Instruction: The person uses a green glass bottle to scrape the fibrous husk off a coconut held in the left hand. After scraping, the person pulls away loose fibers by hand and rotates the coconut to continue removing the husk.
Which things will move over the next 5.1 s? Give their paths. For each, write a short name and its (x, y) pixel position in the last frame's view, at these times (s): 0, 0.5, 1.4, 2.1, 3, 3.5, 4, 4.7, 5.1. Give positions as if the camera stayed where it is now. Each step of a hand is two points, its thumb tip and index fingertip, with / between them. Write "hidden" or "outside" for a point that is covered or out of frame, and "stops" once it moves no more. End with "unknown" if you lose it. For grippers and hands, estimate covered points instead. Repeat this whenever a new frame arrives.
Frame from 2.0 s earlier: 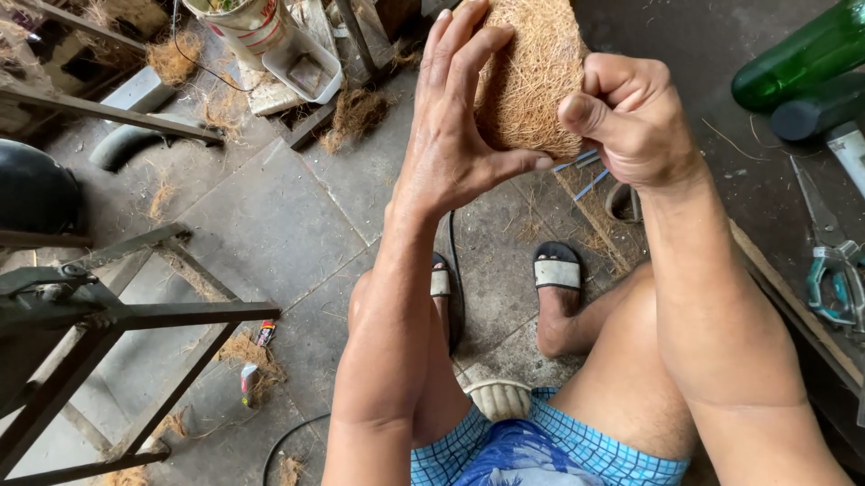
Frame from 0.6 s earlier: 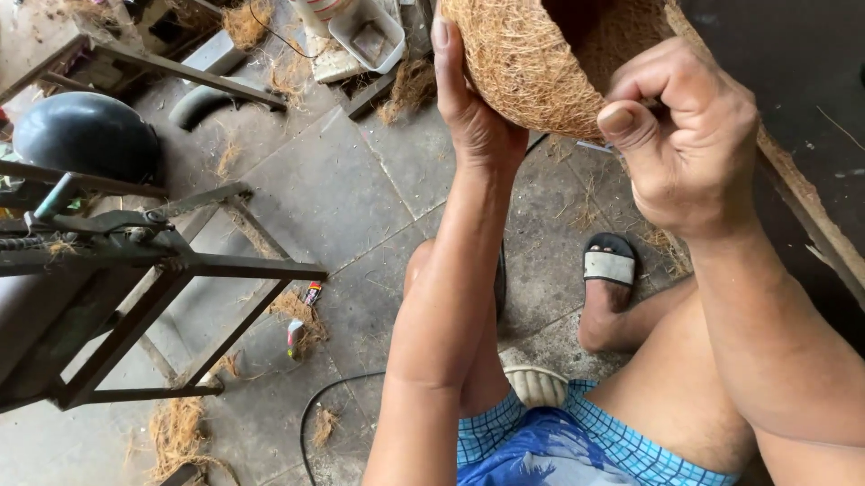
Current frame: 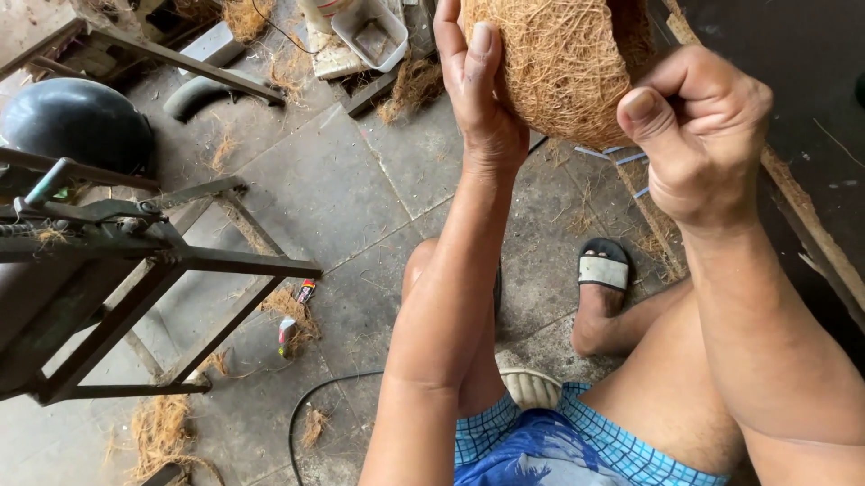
brown fibrous coconut husk shell: (561, 61) (577, 61) (636, 56) (663, 48) (637, 25) (627, 68) (642, 50) (624, 48) (630, 45)
left hand: (484, 38)/outside (520, 40)/outside (607, 67)/outside (561, 49)/outside (495, 18)/(510, 1) (481, 18)/outside (509, 20)/(565, 19) (486, 22)/(569, 16) (493, 23)/(576, 5)
right hand: (623, 90)/(641, 124) (672, 71)/(675, 115) outside outside outside/(716, 14) outside outside/(757, 19) outside outside

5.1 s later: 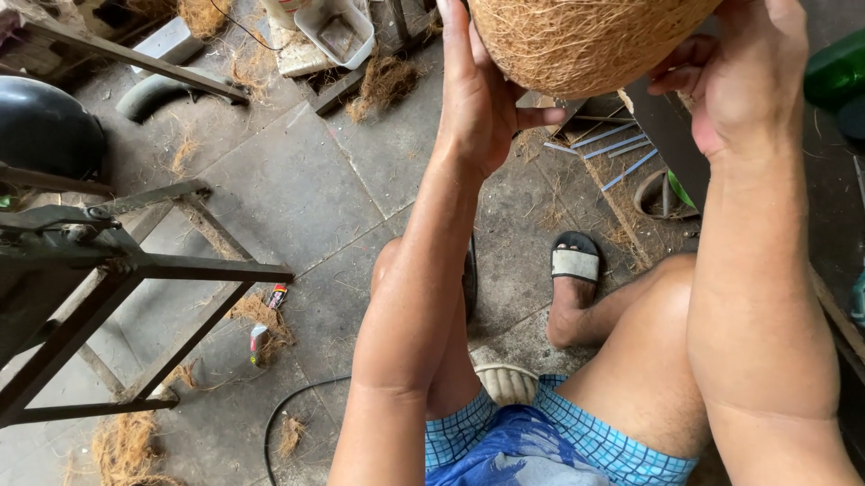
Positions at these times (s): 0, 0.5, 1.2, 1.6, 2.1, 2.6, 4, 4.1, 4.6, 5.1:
brown fibrous coconut husk shell: (588, 30) (588, 25) (584, 26) (558, 37) (546, 34) (542, 37) (622, 16) (621, 12) (623, 3) outside
left hand: (448, 5)/outside (460, 9)/outside (509, 21)/outside (467, 11)/outside (500, 15)/outside (516, 23)/outside (581, 90)/outside (599, 103)/outside (644, 124)/outside (656, 127)/(526, 1)
right hand: outside outside (652, 91)/(659, 5) (620, 101)/(626, 34) (595, 57)/(630, 42) (606, 54)/(629, 78) (673, 84)/(677, 79) (702, 73)/(685, 31) (703, 48)/(703, 76) (713, 64)/(697, 85)

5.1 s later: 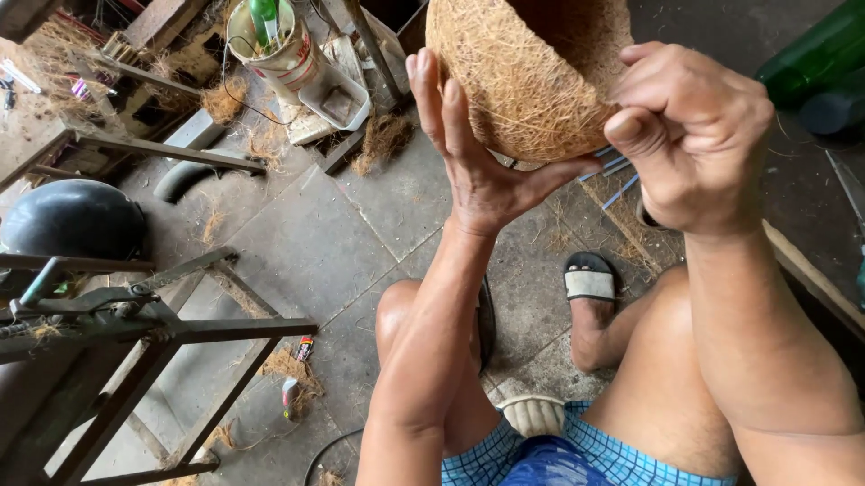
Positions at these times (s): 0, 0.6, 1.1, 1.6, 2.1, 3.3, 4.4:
brown fibrous coconut husk shell: (530, 70) (546, 81) (512, 78) (567, 92) (482, 82) (539, 13) (526, 59)
left hand: (597, 165)/(452, 92) (407, 83)/(492, 63) (402, 96)/(428, 52) (415, 112)/(502, 70) (412, 94)/(399, 46) (533, 124)/(426, 27) (394, 103)/(426, 26)
right hand: (612, 119)/(615, 131) (502, 239)/(509, 219) (594, 103)/(617, 43) (597, 103)/(645, 10) (609, 118)/(580, 47) (648, 30)/outside (566, 102)/outside

